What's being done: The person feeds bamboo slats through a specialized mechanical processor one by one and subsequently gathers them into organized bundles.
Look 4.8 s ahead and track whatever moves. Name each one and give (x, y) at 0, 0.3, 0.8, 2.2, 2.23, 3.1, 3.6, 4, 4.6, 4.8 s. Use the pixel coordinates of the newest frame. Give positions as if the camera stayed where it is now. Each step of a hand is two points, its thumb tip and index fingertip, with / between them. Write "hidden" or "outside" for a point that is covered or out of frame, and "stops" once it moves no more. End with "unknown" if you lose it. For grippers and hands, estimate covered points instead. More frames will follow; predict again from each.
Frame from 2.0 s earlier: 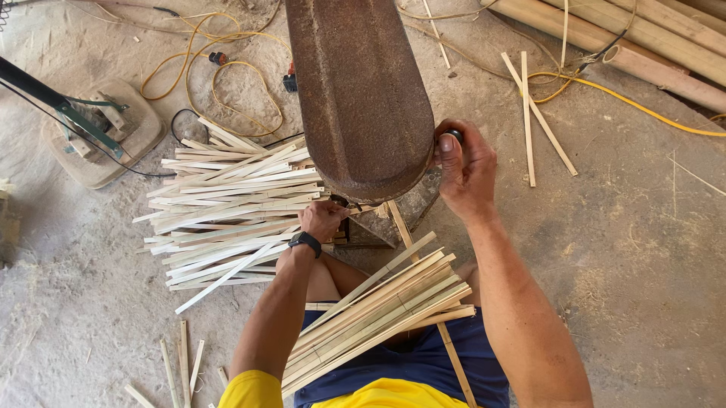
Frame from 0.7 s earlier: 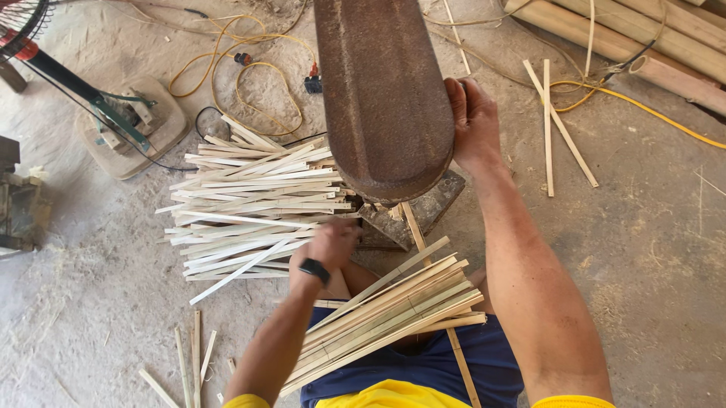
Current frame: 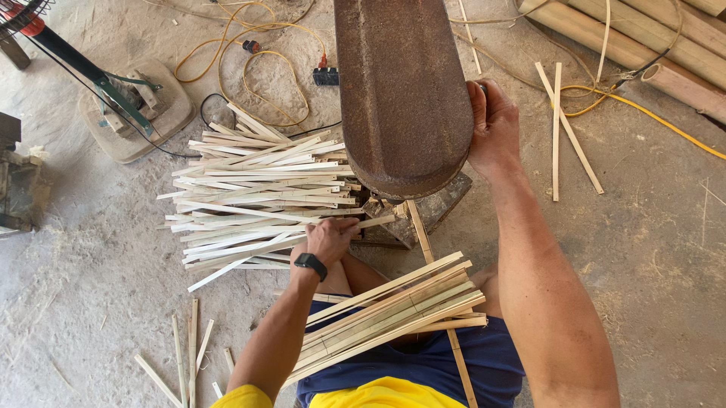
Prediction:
black machine lever knob: (481, 93) (483, 94) (487, 108) (482, 92) (481, 89) (484, 90) (484, 94) (485, 95) (489, 125) (489, 134)
thin bamboo slat: (309, 236) (312, 223) (317, 216) (316, 217) (315, 217) hidden hidden hidden hidden hidden
thin bamboo slat: hidden hidden hidden hidden hidden (355, 278) (318, 226) (316, 216) stops
left hand: (354, 227)/(355, 224) (358, 212)/(357, 208) (361, 212)/(359, 207) (360, 211)/(358, 206) (358, 211)/(356, 206) (391, 268)/(395, 269) (340, 225)/(348, 215) (351, 213)/(353, 206) stops
right hand: (469, 87)/(455, 101) (471, 90)/(457, 102) (478, 103)/(464, 111) (470, 91)/(460, 101) (469, 89)/(458, 100) (472, 88)/(458, 101) (468, 90)/(458, 103) (469, 91)/(458, 103) (480, 122)/(469, 126) (480, 132)/(469, 131)

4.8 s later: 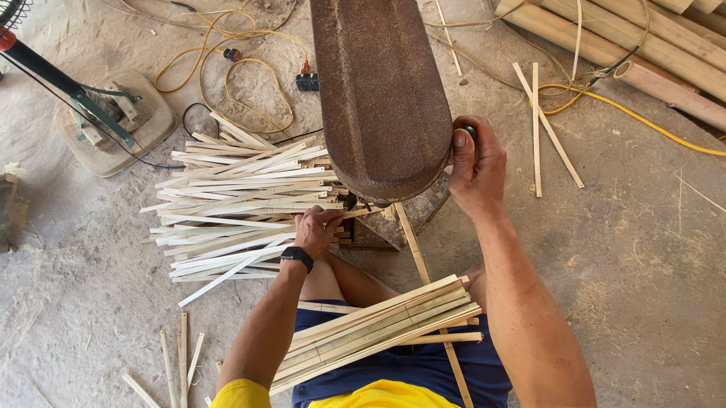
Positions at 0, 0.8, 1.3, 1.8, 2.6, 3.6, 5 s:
black machine lever knob: (466, 135) (464, 163) (459, 101) (459, 96) (459, 102) (465, 134) (455, 89)
left hand: (339, 220)/(341, 213) (338, 219)/(339, 213) (337, 222)/(339, 216) (370, 263)/(366, 254) (341, 226)/(339, 219) (348, 218)/(344, 212) (338, 215)/(337, 211)
right hand: (458, 134)/(447, 133) (461, 163)/(453, 151) (452, 101)/(440, 111) (447, 95)/(436, 106) (448, 101)/(438, 109) (457, 134)/(447, 133) (442, 87)/(433, 100)

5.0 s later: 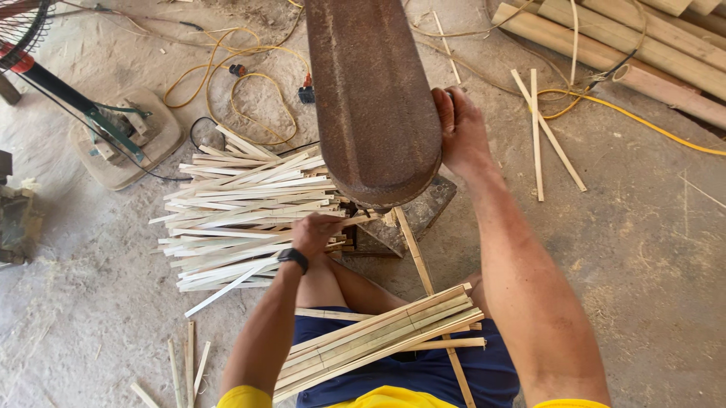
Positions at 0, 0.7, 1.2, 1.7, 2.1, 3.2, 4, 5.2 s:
black machine lever knob: (448, 97) (441, 102) (443, 101) (443, 104) (449, 118) (450, 165) (420, 91) (442, 93)
thin bamboo slat: hidden (373, 304) (314, 255) (302, 234) (303, 233) (313, 223) (308, 229) hidden
left hand: (339, 224)/(339, 219) (401, 295)/(402, 293) (350, 251)/(349, 245) (337, 230)/(332, 225) (338, 229)/(334, 225) (346, 219)/(339, 219) (338, 221)/(330, 221) (331, 234)/(335, 228)
right hand: (435, 95)/(428, 108) (429, 96)/(422, 111) (428, 99)/(422, 111) (428, 103)/(420, 114) (440, 115)/(429, 124) (447, 166)/(433, 156) (407, 76)/(406, 85) (427, 85)/(421, 103)

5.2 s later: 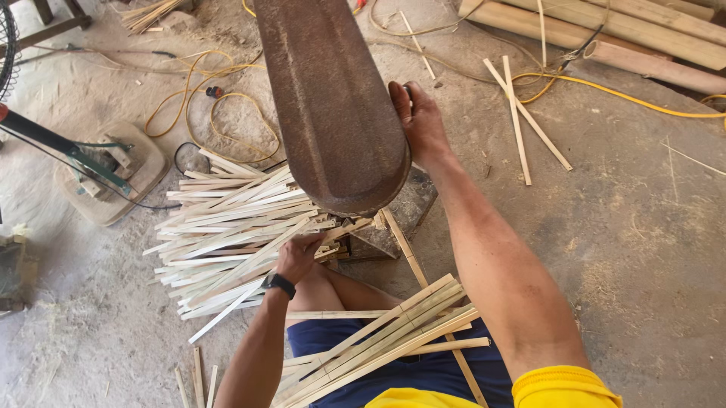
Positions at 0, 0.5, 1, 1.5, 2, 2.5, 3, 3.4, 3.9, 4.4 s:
black machine lever knob: (407, 94) (407, 97) (415, 103) (428, 140) (427, 150) (431, 167) (405, 98) stops
thin bamboo slat: (289, 253) (292, 245) (293, 246) (300, 245) (304, 243) (304, 244) (278, 254) hidden hidden hidden
thin bamboo slat: hidden hidden hidden hidden hidden hidden hidden (371, 327) (337, 287) (293, 250)
left hand: (319, 241)/(322, 235) (320, 238)/(323, 233) (321, 239)/(325, 233) (332, 232)/(329, 231) (341, 229)/(334, 230) (341, 229)/(335, 229) (320, 232)/(312, 228) (388, 318)/(385, 312) (360, 280)/(359, 274) (310, 251)/(310, 241)
right hand: (391, 87)/(388, 105) (393, 92)/(389, 107) (405, 103)/(398, 116) (426, 139)/(413, 137) (425, 150)/(414, 146) (430, 171)/(419, 160) (391, 92)/(386, 111) stops

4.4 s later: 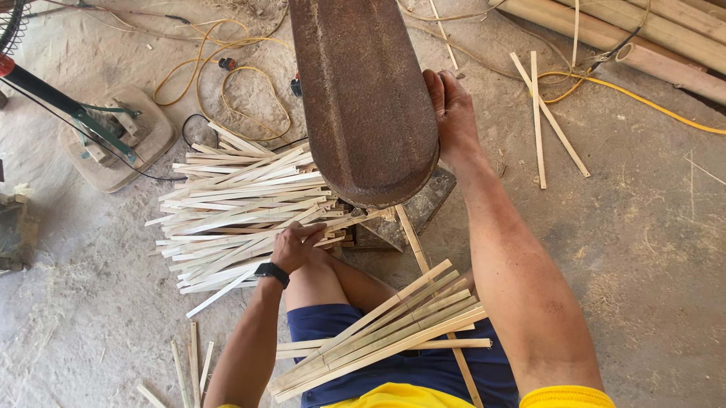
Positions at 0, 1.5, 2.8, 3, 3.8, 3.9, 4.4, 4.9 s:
black machine lever knob: (439, 83) (456, 134) hidden hidden hidden hidden hidden (453, 130)
thin bamboo slat: hidden hidden hidden hidden (319, 310) (302, 277) (297, 246) (296, 245)
left hand: (321, 234)/(322, 224) (345, 217)/(342, 211) (351, 216)/(345, 215) (342, 221)/(335, 220) (359, 280)/(370, 269) (349, 258)/(352, 250) (348, 228)/(346, 220) (348, 226)/(346, 220)
right hand: (426, 76)/(417, 94) (454, 135)/(440, 131) (432, 91)/(419, 103) (421, 73)/(403, 86) (432, 85)/(412, 98) (432, 86)/(413, 98) (433, 87)/(415, 103) (454, 133)/(432, 139)

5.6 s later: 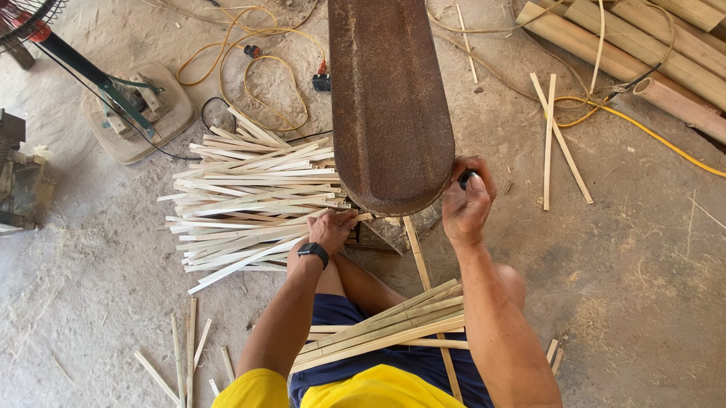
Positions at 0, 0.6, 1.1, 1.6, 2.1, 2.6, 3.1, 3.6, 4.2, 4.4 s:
black machine lever knob: (468, 178) hidden hidden hidden hidden hidden hidden (473, 142) (474, 165) (475, 171)
thin bamboo slat: hidden hidden (377, 316) (358, 274) (318, 244) (319, 229) stops
left hand: (355, 220)/(354, 214) (347, 217)/(346, 210) (417, 327)/(419, 305) (393, 257)/(393, 249) (360, 232)/(363, 225) (360, 218)/(355, 216) stops
right hand: (471, 179)/(455, 176) (460, 91)/(425, 101) (456, 88)/(429, 104) (454, 91)/(429, 106) (454, 91)/(428, 103) (457, 95)/(432, 103) (463, 116)/(437, 128) (474, 145)/(450, 146) (478, 168)/(456, 160) (477, 171)/(458, 166)

